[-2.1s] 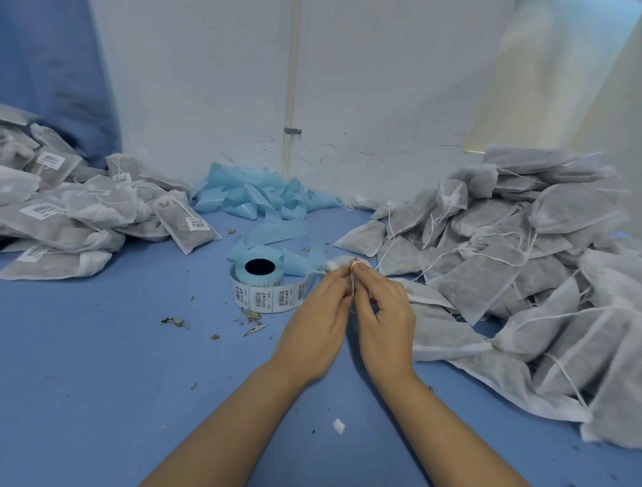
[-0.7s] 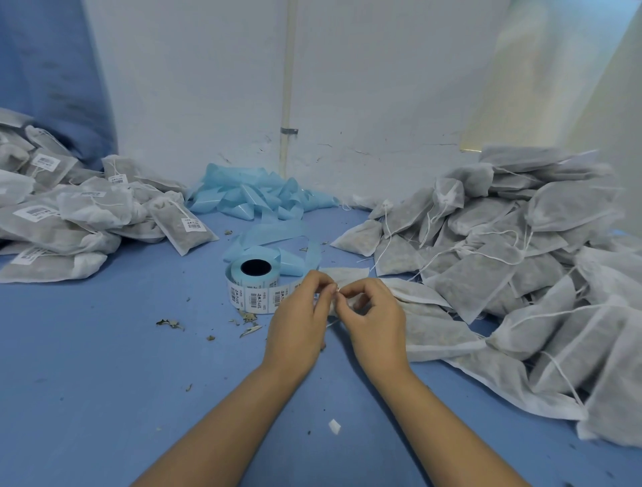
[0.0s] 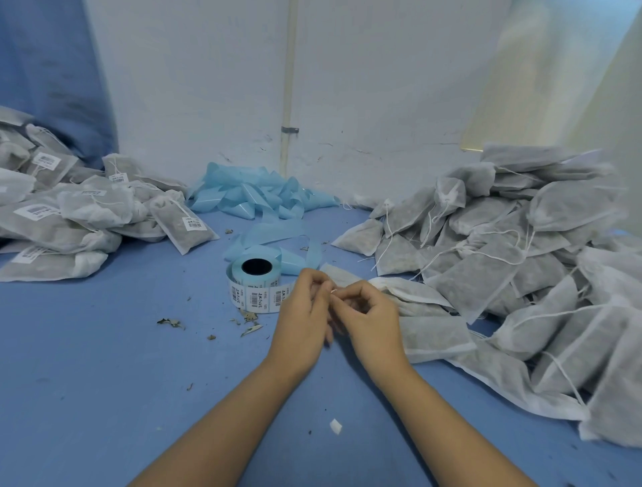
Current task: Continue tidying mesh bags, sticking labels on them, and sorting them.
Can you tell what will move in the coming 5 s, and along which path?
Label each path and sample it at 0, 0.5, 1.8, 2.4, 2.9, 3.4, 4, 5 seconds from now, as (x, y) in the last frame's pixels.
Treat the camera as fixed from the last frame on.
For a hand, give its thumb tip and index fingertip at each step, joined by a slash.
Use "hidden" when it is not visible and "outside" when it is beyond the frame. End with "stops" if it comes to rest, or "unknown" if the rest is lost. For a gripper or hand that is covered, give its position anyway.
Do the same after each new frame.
white mesh drawstring bag: (339, 277) (336, 275) (333, 277) (334, 278) (334, 279) (335, 279) (339, 291) (314, 269)
left hand: (327, 281)/(333, 288) (331, 284)/(338, 289) (335, 292)/(339, 291) (339, 297)/(339, 295) (328, 293)/(334, 296) (331, 293)/(337, 301) (319, 309)/(334, 292) (284, 254)/(296, 246)
right hand: (327, 298)/(335, 303) (345, 284)/(346, 289) (347, 285)/(347, 288) (343, 291)/(348, 302) (357, 276)/(356, 289) (364, 271)/(362, 276) (391, 261)/(384, 271) (340, 277)/(347, 278)

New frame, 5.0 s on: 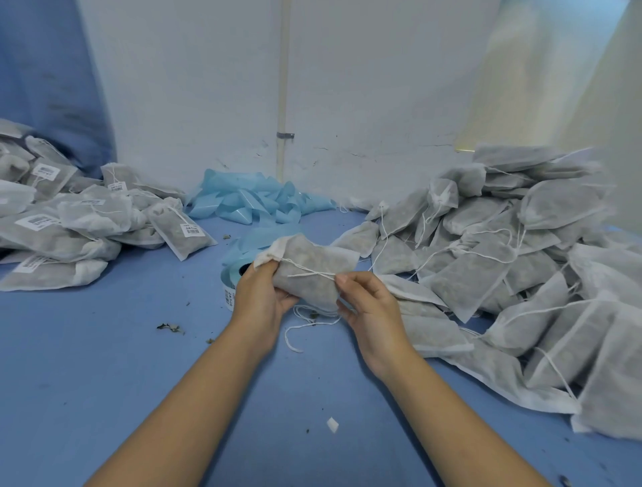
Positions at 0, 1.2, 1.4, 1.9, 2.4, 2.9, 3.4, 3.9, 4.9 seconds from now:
white mesh drawstring bag: (310, 272) (270, 315) (272, 316) (287, 328) (287, 328) (286, 327) (285, 299) (276, 279) (315, 266)
roll of barcode labels on blue backing: (239, 278) (239, 278) (246, 275) (253, 277) (254, 278) stops
white barcode sticker: hidden hidden hidden hidden hidden (318, 293) (327, 281) (287, 286) (315, 292)
left hand: (280, 258)/(292, 250) (254, 306)/(272, 295) (258, 303)/(274, 305) (283, 325)/(305, 296) (285, 323)/(307, 300) (283, 320)/(303, 298) (281, 293)/(286, 284) (278, 267)/(279, 263) (313, 290)/(315, 287)
right hand: (335, 279)/(342, 280) (325, 299)/(328, 284) (325, 304)/(328, 284) (312, 301)/(307, 276) (312, 299)/(305, 293) (319, 292)/(314, 290) (340, 278)/(332, 276) (297, 296)/(293, 287) (320, 279)/(317, 282)

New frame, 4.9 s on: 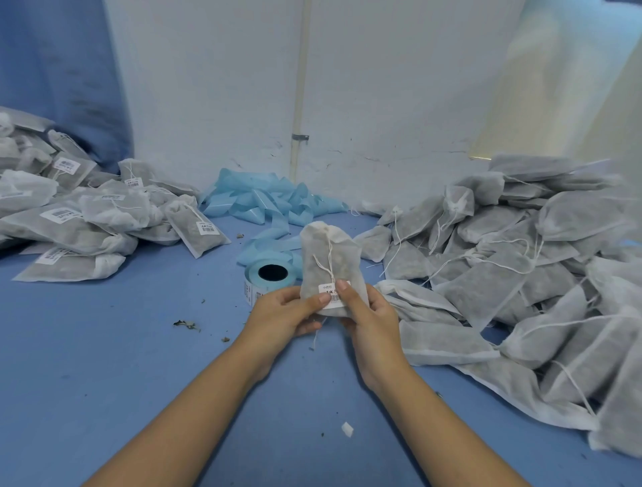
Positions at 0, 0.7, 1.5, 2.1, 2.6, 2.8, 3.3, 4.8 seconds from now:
white mesh drawstring bag: (332, 269) (180, 165) hidden hidden hidden hidden hidden hidden
white mesh drawstring bag: (418, 296) (418, 296) (422, 295) (390, 271) (357, 285) (356, 283) (361, 284) (361, 272)
left hand: (329, 293)/(331, 290) (265, 235)/(264, 230) (389, 281)/(377, 281) (352, 249)/(353, 269) (335, 288)/(346, 312) (329, 301)/(340, 296) (342, 319)/(358, 295) (342, 290)/(351, 298)
right hand: (336, 283)/(333, 286) (344, 283)/(339, 287) (352, 295)/(339, 287) (374, 286)/(369, 299) (367, 293)/(357, 306) (352, 301)/(336, 307) (350, 298)/(349, 299) (348, 309)/(345, 266)

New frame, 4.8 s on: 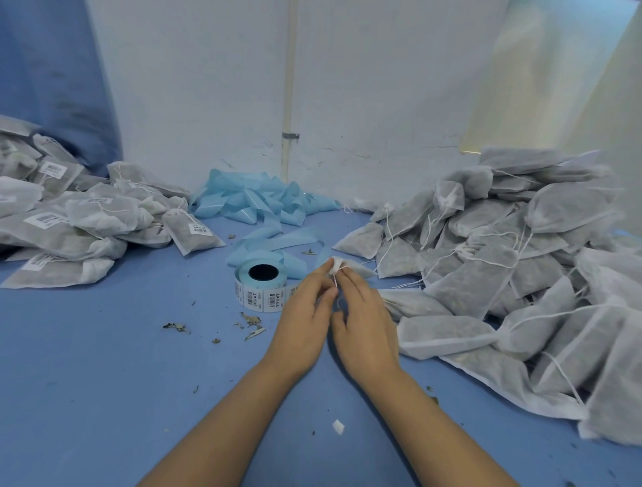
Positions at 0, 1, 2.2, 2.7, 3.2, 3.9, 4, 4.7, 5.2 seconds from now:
white mesh drawstring bag: (350, 269) (344, 294) (337, 283) (336, 284) (336, 285) (316, 276) (318, 276) (323, 272) (320, 282)
left hand: (333, 288)/(342, 295) (310, 277)/(318, 285) (322, 283)/(328, 289) (315, 286)/(323, 293) (317, 300)/(325, 286) (291, 262)/(298, 264) (297, 264)/(306, 265) (302, 265)/(312, 257) (328, 276)/(300, 263)
right hand: (339, 306)/(336, 264) (330, 291)/(329, 287) (342, 285)/(340, 285) (348, 290)/(347, 290) (351, 283)/(350, 284) (330, 288)/(338, 290) (327, 289)/(338, 291) (333, 292)/(341, 293) (333, 291)/(341, 293)

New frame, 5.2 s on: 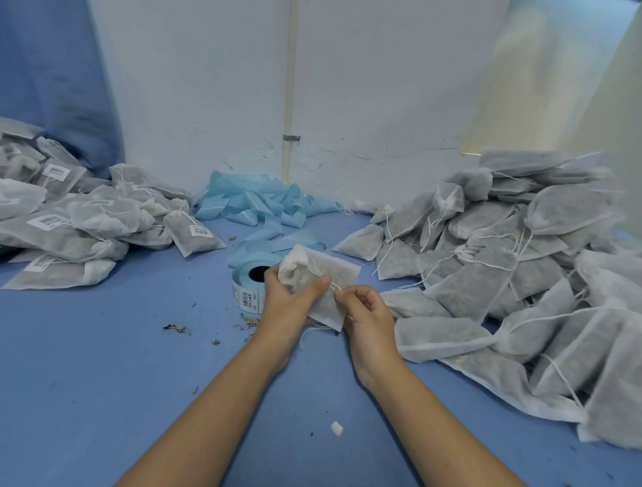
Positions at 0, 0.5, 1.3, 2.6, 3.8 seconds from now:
white mesh drawstring bag: (319, 283) (303, 271) (284, 322) (294, 329) (295, 327)
roll of barcode labels on blue backing: (253, 284) (253, 284) (262, 277) (266, 281) (266, 282)
white barcode sticker: hidden hidden hidden (315, 298) (335, 296)
left hand: (327, 278)/(299, 265) (303, 266)/(299, 262) (273, 308)/(288, 303) (285, 317)/(307, 300) (283, 321)/(307, 297)
right hand: (333, 293)/(340, 295) (313, 303)/(319, 304) (328, 313)/(317, 297) (316, 301)/(317, 301) (339, 292)/(338, 288)

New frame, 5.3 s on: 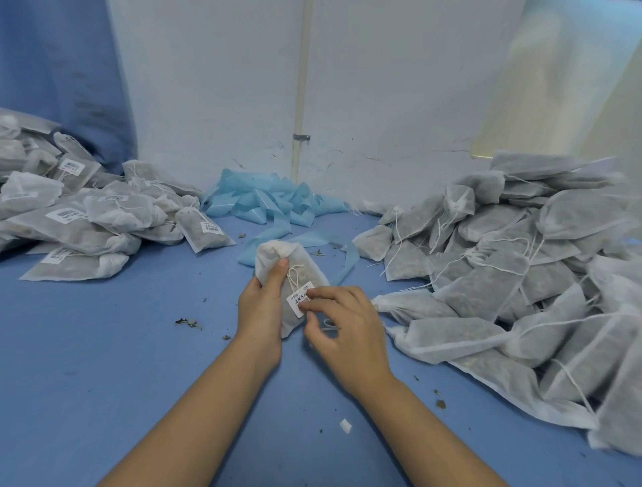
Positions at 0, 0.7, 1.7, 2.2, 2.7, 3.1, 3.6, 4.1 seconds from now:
white mesh drawstring bag: (291, 283) (328, 275) (124, 186) stops
white mesh drawstring bag: (417, 306) (417, 306) (417, 306) (418, 305) (415, 291) (381, 271) (380, 275) (385, 274)
white barcode sticker: (301, 299) (332, 296) hidden hidden hidden hidden hidden hidden
left hand: (288, 259)/(292, 264) (333, 294)/(331, 284) (309, 270)/(315, 252) (364, 299)/(367, 293) (373, 273)/(373, 290) (352, 278)/(367, 275) (340, 320)/(359, 301) (343, 304)/(355, 301)
right hand: (311, 311)/(304, 303) (337, 288)/(340, 279) (340, 300)/(337, 291) unknown

